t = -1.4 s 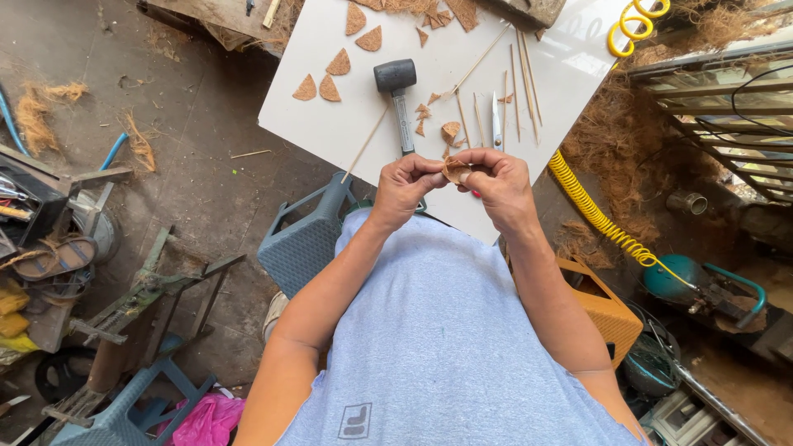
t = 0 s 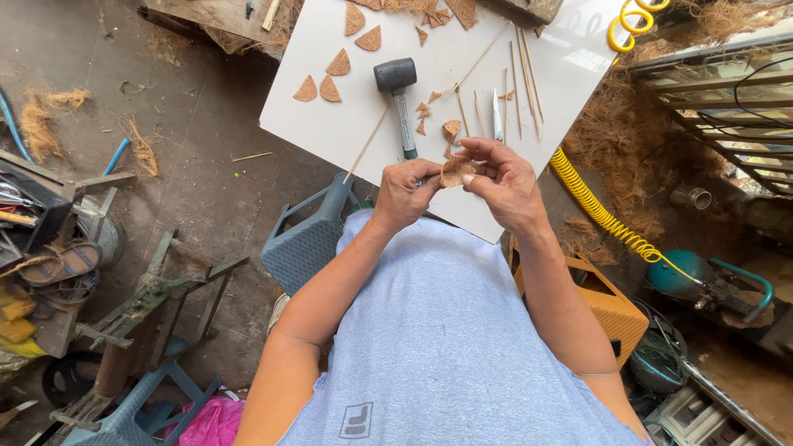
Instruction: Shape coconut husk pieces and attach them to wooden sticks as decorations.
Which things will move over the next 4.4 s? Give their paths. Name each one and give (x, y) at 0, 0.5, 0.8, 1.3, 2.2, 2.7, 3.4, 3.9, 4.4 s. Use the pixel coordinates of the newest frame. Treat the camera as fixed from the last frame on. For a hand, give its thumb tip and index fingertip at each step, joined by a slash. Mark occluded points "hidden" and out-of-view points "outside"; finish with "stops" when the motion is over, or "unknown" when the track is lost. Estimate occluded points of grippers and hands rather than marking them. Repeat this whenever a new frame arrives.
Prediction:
right hand: (465, 179)/(464, 143) (468, 171)/(478, 151) (463, 167)/(469, 163) (459, 166)/(463, 163) (454, 168)/(451, 177) (455, 172)/(453, 176) (461, 166)/(452, 165) (457, 178)/(466, 161) (467, 174)/(471, 163)

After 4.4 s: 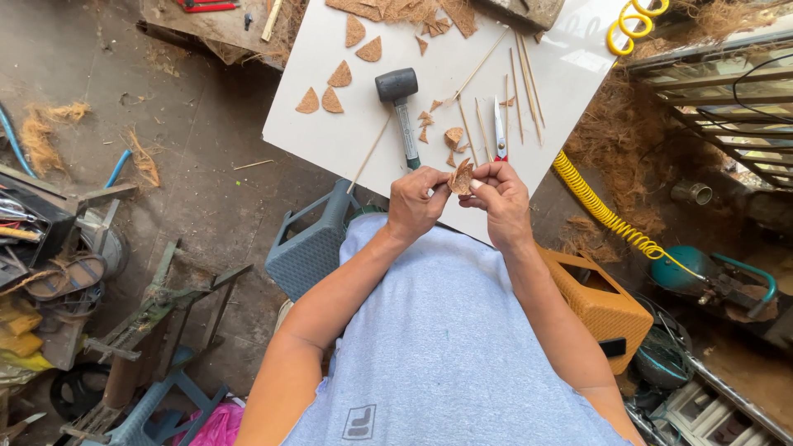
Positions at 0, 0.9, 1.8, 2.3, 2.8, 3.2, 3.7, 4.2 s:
coconut husk petal flower: (462, 178) (467, 172) (463, 184) (461, 187) (461, 193) (460, 199) stops
left hand: (453, 181)/(454, 182) (460, 181)/(462, 177) (455, 196)/(457, 189) (455, 199)/(457, 193) (464, 201)/(464, 198) (465, 210)/(463, 207) (456, 213)/(452, 212) (457, 207)/(455, 207)
right hand: (473, 185)/(477, 174) (466, 184)/(471, 172) (460, 194)/(467, 182) (463, 195)/(466, 182) (469, 195)/(473, 178) (464, 202)/(463, 190) (460, 207)/(460, 197) (468, 196)/(465, 181)

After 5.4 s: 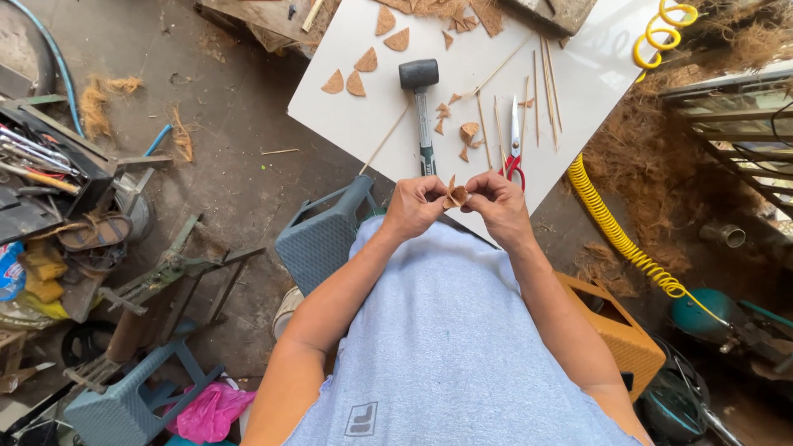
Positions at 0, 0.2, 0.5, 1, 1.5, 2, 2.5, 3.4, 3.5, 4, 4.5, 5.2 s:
coconut husk petal flower: (455, 195) (459, 198) (447, 199) (446, 195) (421, 152) (415, 130) (418, 122) (426, 129) (423, 126) (398, 111) (386, 118) (323, 82)
thin wooden stick: (385, 138) (385, 138) (385, 138) (385, 138) (385, 138) (385, 138) (385, 138) (385, 138) (385, 138) (385, 138) (385, 138) (398, 115)
left hand: (455, 201)/(451, 201) (454, 206)/(452, 205) (446, 207)/(443, 209) (444, 199)/(441, 202) (424, 146)/(425, 146) (414, 126)/(413, 125) (419, 121)/(416, 122) (424, 130)/(424, 127) (422, 126)/(420, 124) (404, 117)/(394, 118) (372, 114)/(379, 100) (311, 86)/(310, 84)
right hand: (463, 198)/(464, 189) (468, 203)/(467, 182) (452, 220)/(452, 201) (455, 186)/(450, 181) (434, 142)/(429, 143) (417, 131)/(419, 125) (434, 130)/(429, 108) (437, 134)/(445, 88) (443, 133)/(452, 93) (407, 115)/(417, 105) (401, 124)/(402, 112) (382, 131)/(398, 133)

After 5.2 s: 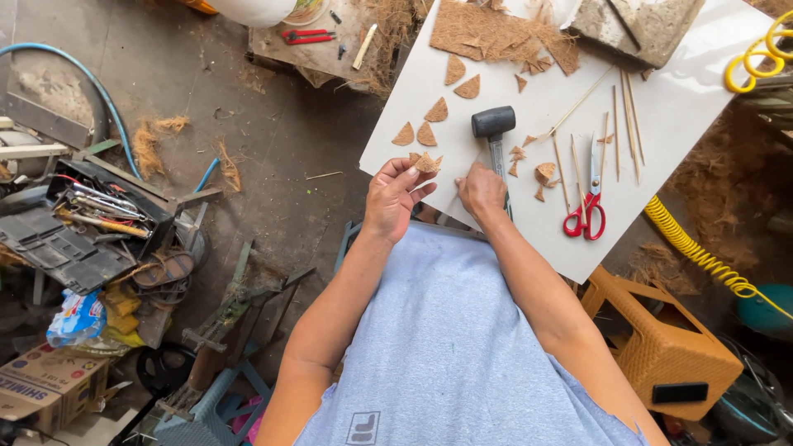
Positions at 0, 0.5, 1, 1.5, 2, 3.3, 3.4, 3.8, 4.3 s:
coconut husk petal flower: (426, 164) (419, 154) (454, 155) (471, 154) (471, 158) (475, 174) (475, 174) (478, 176) (512, 168)
thin wooden stick: (475, 161) (477, 178) (495, 182) (513, 179) (512, 182) (513, 200) (514, 200) (510, 200) (530, 192)
left hand: (416, 169)/(413, 166) (408, 161)/(408, 157) (443, 155)/(442, 153) (461, 156)/(460, 153) (477, 169)/(472, 160) (482, 187)/(478, 187) (482, 188)/(478, 186) (486, 188)/(480, 181) (478, 183)/(466, 160)
right hand: (459, 178)/(475, 178) (481, 186)/(476, 178) (510, 193)/(505, 187) (528, 189)/(521, 183) (527, 193)/(518, 189) (523, 208)/(519, 207) (523, 209)/(518, 207) (518, 211)/(506, 194) (526, 202)/(527, 181)

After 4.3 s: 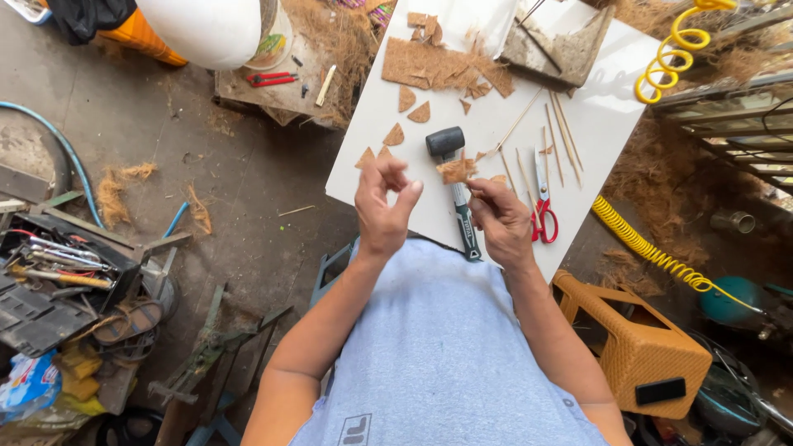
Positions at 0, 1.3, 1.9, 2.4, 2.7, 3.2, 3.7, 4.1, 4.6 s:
coconut husk petal flower: (456, 170) (474, 216) (488, 215) (482, 210) (479, 211) (481, 207) (486, 175) (522, 174) (630, 219)
thin wooden stick: (475, 191) (463, 249) (450, 255) (448, 254) (448, 252) (468, 238) (492, 221) (514, 205) hidden
left hand: (425, 183)/(411, 164) (476, 224)/(467, 222) (483, 229)/(479, 224) (477, 227)/(481, 220) (472, 226)/(478, 222) (474, 213)/(473, 210) (484, 184)/(479, 185) (532, 184)/(522, 181) (630, 230)/(621, 223)
right hand: (472, 200)/(470, 180) (473, 228)/(473, 211) (507, 203)/(496, 189) (484, 218)/(486, 214) (480, 220)/(483, 217) (522, 221)/(528, 194) (560, 222)/(562, 206) (598, 224)/(598, 211) (714, 209)/(696, 187)

